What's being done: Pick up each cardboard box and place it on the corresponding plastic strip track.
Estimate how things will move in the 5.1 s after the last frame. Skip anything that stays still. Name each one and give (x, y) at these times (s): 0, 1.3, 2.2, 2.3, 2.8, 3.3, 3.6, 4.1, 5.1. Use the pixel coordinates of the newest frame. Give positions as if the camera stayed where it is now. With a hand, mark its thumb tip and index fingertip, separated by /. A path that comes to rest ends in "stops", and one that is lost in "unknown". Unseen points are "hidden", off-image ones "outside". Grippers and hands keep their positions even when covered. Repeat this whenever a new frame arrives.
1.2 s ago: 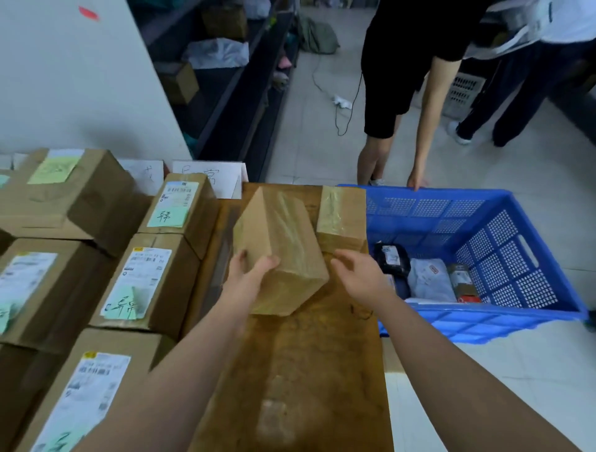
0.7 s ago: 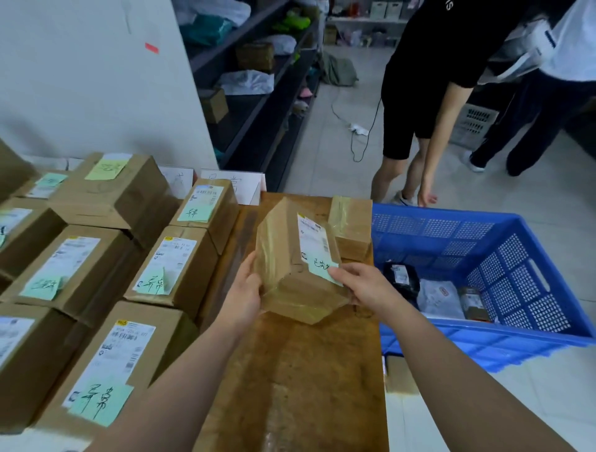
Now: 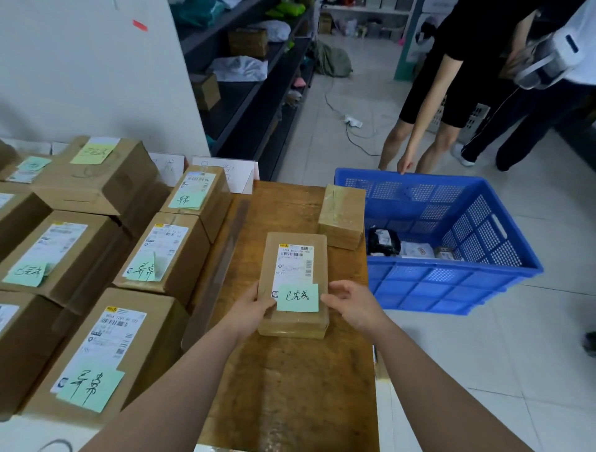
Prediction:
cardboard box with green 已完成 note: (294, 282) (99, 215) (63, 233) (64, 232) (54, 231) (34, 230) stops
small taped cardboard box with green 异常 note: (342, 215) (342, 215) (342, 215) (342, 215) (342, 215) (342, 215) (342, 215) (342, 215) (313, 219)
left hand: (274, 298)/(275, 282) outside outside outside outside (68, 193)/(77, 174) (220, 194)/(220, 172) (320, 205)/(310, 194) (297, 205)/(305, 219)
right hand: (321, 295)/(328, 283) (48, 225)/(84, 209) (6, 234)/(45, 229) (8, 235)/(46, 229) outside/(58, 211) (142, 211)/(174, 194) (290, 215)/(310, 207) (366, 222)/(373, 220) (337, 220)/(334, 227)

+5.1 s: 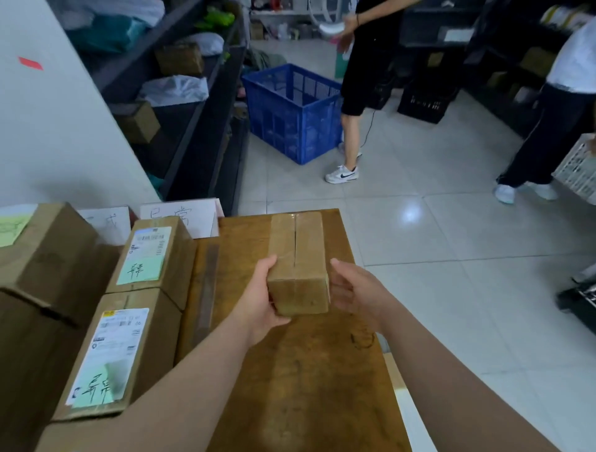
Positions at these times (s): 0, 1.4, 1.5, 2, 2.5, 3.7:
small taped cardboard box with green 异常 note: (298, 261) outside outside outside outside (73, 341)
left hand: (279, 256)/(290, 267) outside outside outside outside outside
right hand: (328, 263)/(324, 267) outside outside outside outside (63, 364)/(102, 333)

